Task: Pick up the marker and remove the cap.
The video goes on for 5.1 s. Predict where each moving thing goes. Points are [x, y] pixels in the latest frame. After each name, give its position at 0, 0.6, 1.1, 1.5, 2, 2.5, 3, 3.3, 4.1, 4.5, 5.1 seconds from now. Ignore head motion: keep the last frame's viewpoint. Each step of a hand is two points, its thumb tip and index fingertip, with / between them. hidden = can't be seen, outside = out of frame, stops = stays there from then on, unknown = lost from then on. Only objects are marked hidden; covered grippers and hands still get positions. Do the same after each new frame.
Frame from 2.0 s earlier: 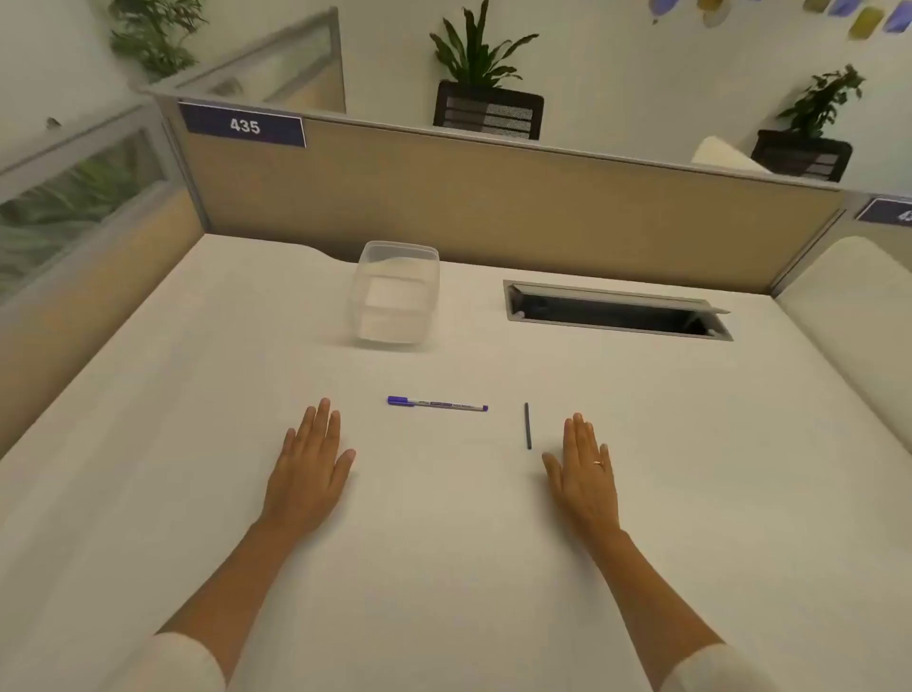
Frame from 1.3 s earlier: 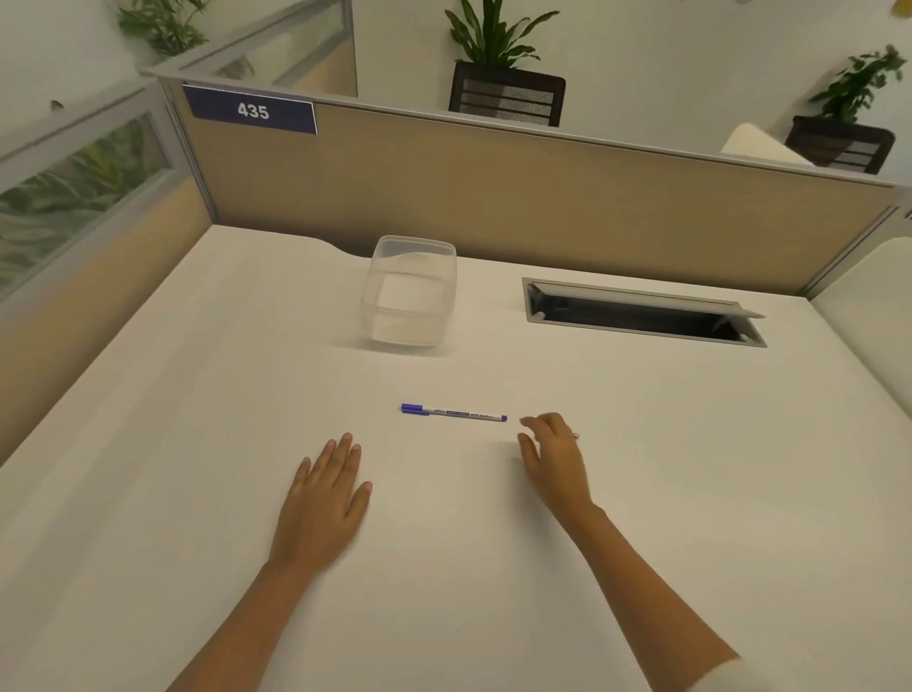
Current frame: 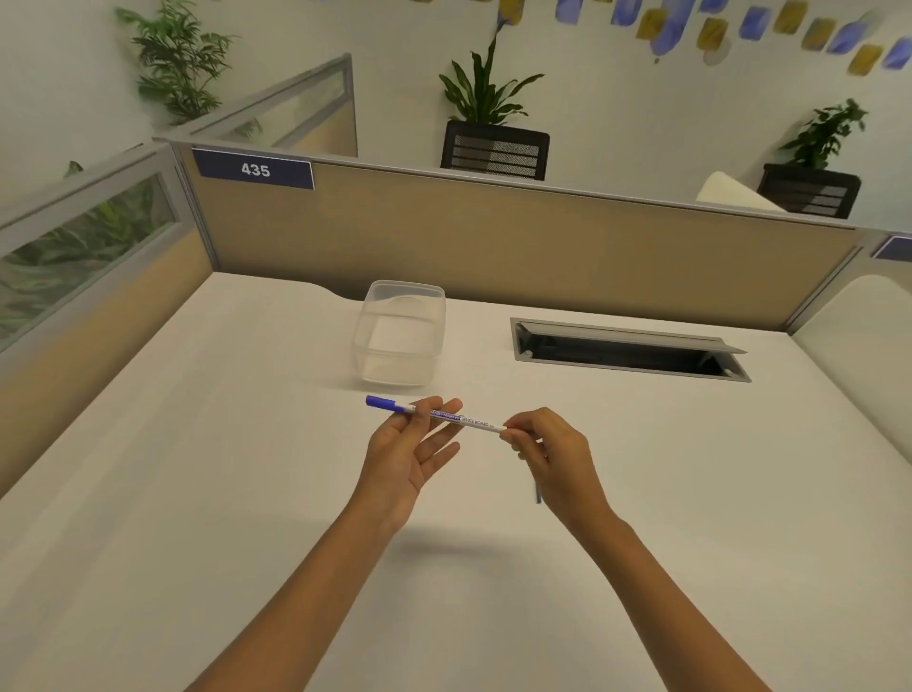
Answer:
white marker with blue cap: [436, 414] [426, 408] [422, 400] [427, 397] [418, 403] [413, 397] [420, 401] [410, 405] [398, 412] [388, 418] [372, 451]
small blue end cap: hidden hidden [495, 422] [499, 429] hidden hidden hidden hidden [482, 420] [467, 422] [458, 455]
left hand: [429, 405]/[443, 402] [418, 392]/[433, 395] [411, 387]/[427, 386] [420, 383]/[431, 383] [411, 392]/[426, 388] [405, 387]/[415, 383] [410, 389]/[420, 383] [400, 395]/[410, 388] [386, 402]/[397, 397] [376, 415]/[385, 409] [383, 453]/[383, 443]
right hand: [505, 430]/[504, 432] [491, 418]/[496, 460] [474, 419]/[497, 441] [492, 410]/[519, 447] [485, 414]/[501, 437] [483, 398]/[478, 440] [494, 397]/[495, 439] [482, 412]/[484, 424] [470, 426]/[482, 402] [482, 410]/[474, 432] [473, 462]/[467, 460]

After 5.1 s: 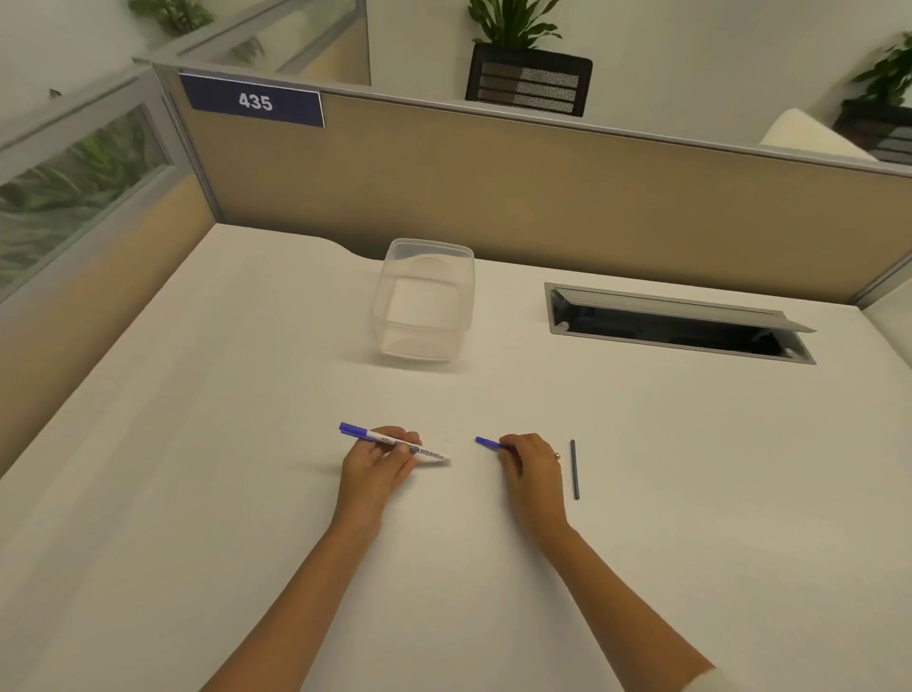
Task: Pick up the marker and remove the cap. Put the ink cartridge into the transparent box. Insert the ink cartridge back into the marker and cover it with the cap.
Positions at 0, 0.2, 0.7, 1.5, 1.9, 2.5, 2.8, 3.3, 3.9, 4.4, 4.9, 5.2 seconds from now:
white marker with blue cap: [395, 442] [428, 415] [443, 409] [365, 429] [362, 438] [355, 410] [346, 389] [341, 383] [343, 386] [343, 408] [345, 449] [363, 449]
thin dark blue ink cartridge: hidden hidden hidden [449, 430] [449, 430] [434, 417] [429, 301] [429, 302] [435, 307] stops
left hand: [407, 445]/[408, 435] [430, 419]/[435, 415] [440, 407]/[446, 404] [366, 428]/[370, 417] [362, 438]/[366, 431] [355, 410]/[356, 404] [348, 387]/[349, 385] [341, 380]/[344, 380] [344, 385]/[345, 382] [346, 409]/[347, 405] [351, 449]/[351, 446] [365, 445]/[368, 445]
right hand: [505, 454]/[498, 449] [506, 452]/[499, 450] [506, 452]/[499, 448] [508, 455]/[506, 447] [518, 434]/[520, 418] [441, 421]/[436, 420] [431, 296]/[432, 297] [431, 300]/[436, 294] [441, 271]/[442, 275] [532, 349]/[541, 353] [571, 472]/[581, 483] [573, 471]/[575, 476]

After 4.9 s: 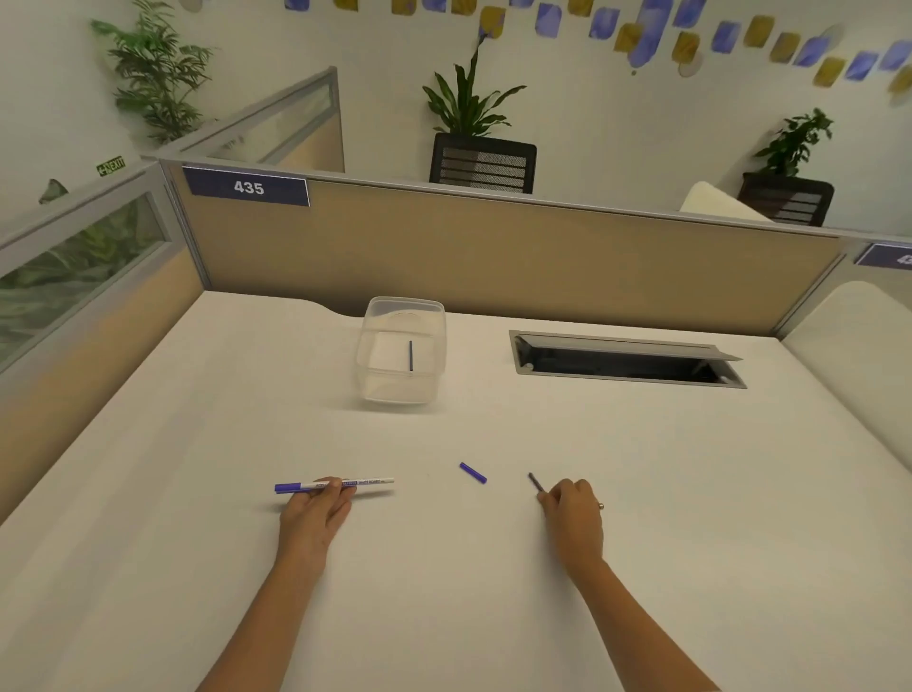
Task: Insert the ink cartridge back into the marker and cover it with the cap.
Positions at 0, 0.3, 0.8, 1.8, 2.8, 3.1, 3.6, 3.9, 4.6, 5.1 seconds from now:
white marker with blue cap: [335, 485] [352, 484] [427, 455] [435, 446] [389, 486] [388, 484] [389, 482] [388, 483] [409, 469] [425, 456]
small blue end cap: [473, 472] [473, 472] [473, 472] [473, 472] [472, 472] [471, 469] [450, 479] [453, 480] [474, 474] [492, 469]
thin dark blue ink cartridge: [542, 489] [541, 485] [522, 436] [513, 405] hidden hidden hidden hidden hidden hidden
left hand: [340, 485]/[340, 482] [353, 480]/[357, 479] [421, 454]/[432, 452] [433, 446]/[447, 446] [390, 482]/[395, 478] [387, 482]/[394, 480] [387, 479]/[394, 479] [387, 480]/[394, 480] [406, 461]/[412, 462] [420, 448]/[426, 447]
right hand: [543, 495]/[553, 506] [544, 492]/[547, 496] [523, 432]/[512, 431] [502, 408]/[524, 390] [483, 482]/[480, 478] [483, 480]/[476, 476] [465, 484]/[454, 482] [469, 480]/[460, 476] [475, 468]/[477, 485] [494, 470]/[493, 471]

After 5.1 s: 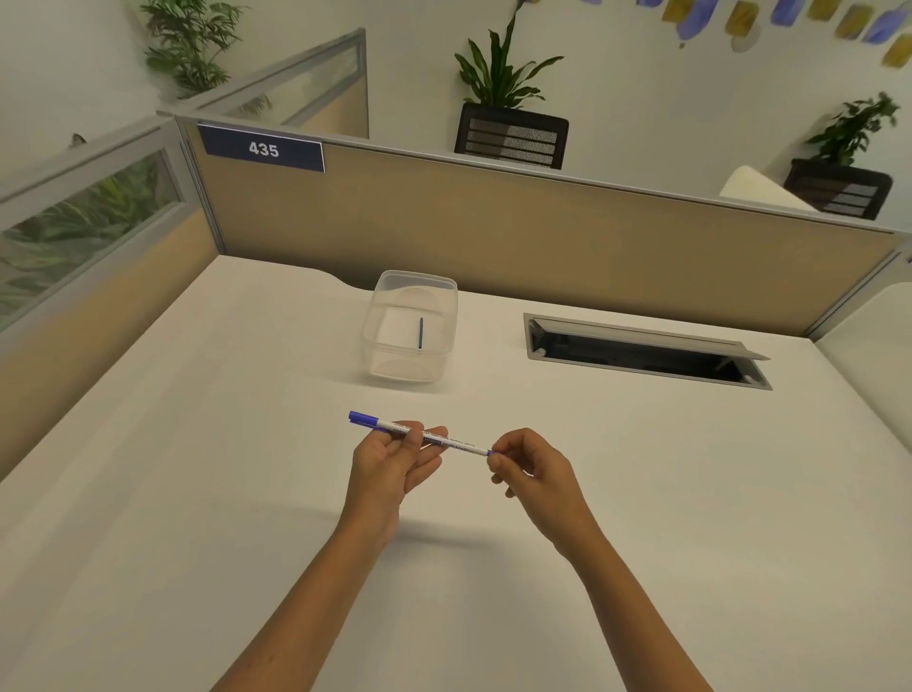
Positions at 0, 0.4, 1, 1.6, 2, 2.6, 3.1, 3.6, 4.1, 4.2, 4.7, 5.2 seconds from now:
white marker with blue cap: [422, 435] [424, 433] [424, 428] [427, 427] [430, 427] [433, 416] [437, 427] [426, 400] [435, 413] [438, 415] [439, 409] [454, 427]
small blue end cap: [490, 454] [498, 451] [499, 448] [500, 445] hidden hidden hidden [504, 419] [507, 418] [508, 418] [511, 417] hidden
left hand: [418, 427]/[423, 426] [421, 424]/[427, 424] [420, 421]/[426, 418] [423, 420]/[427, 417] [428, 420]/[434, 418] [432, 408]/[437, 409] [434, 424]/[443, 421] [426, 391]/[433, 389] [435, 406]/[443, 405] [436, 410]/[445, 406] [438, 402]/[449, 401] [398, 419]/[396, 410]
right hand: [492, 455]/[491, 457] [501, 456]/[499, 457] [497, 446]/[494, 457] [504, 433]/[489, 465] [506, 438]/[499, 451] [504, 434]/[501, 451] [503, 431]/[506, 437] [503, 436]/[498, 428] [514, 425]/[509, 437] [514, 422]/[512, 430] [510, 422]/[512, 414] [526, 431]/[518, 431]

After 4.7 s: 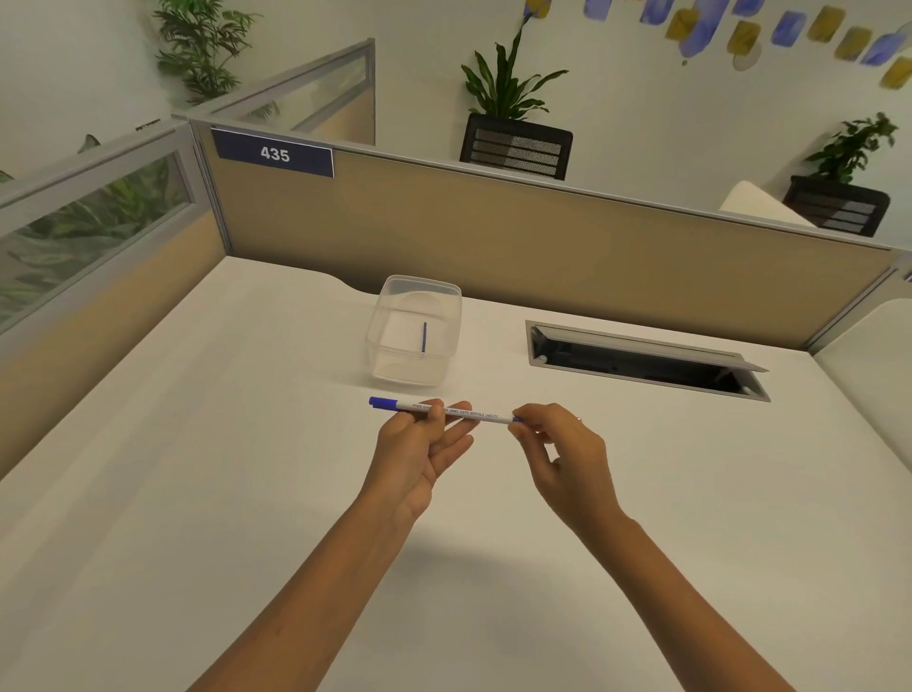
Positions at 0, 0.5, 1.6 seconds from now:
white marker with blue cap: [443, 411] [457, 429] [454, 444]
left hand: [442, 404]/[453, 404] [402, 420]/[400, 411] [400, 441]/[404, 436]
right hand: [513, 425]/[515, 418] [528, 435]/[520, 435] [508, 454]/[502, 448]

